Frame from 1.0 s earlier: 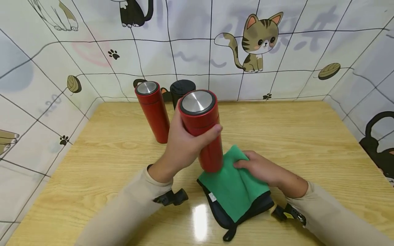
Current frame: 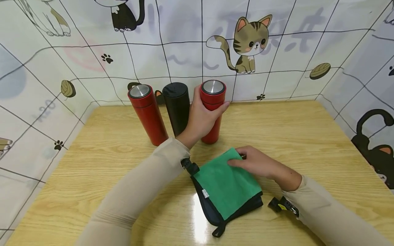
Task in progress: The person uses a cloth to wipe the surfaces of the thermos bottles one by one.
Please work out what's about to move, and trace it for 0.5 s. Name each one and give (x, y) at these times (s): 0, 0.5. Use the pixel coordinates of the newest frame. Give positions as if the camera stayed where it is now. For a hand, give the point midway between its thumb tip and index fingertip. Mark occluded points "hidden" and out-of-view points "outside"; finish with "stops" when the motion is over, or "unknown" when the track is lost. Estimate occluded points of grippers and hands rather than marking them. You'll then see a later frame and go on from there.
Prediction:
green and black cloth: (227, 187) (215, 179)

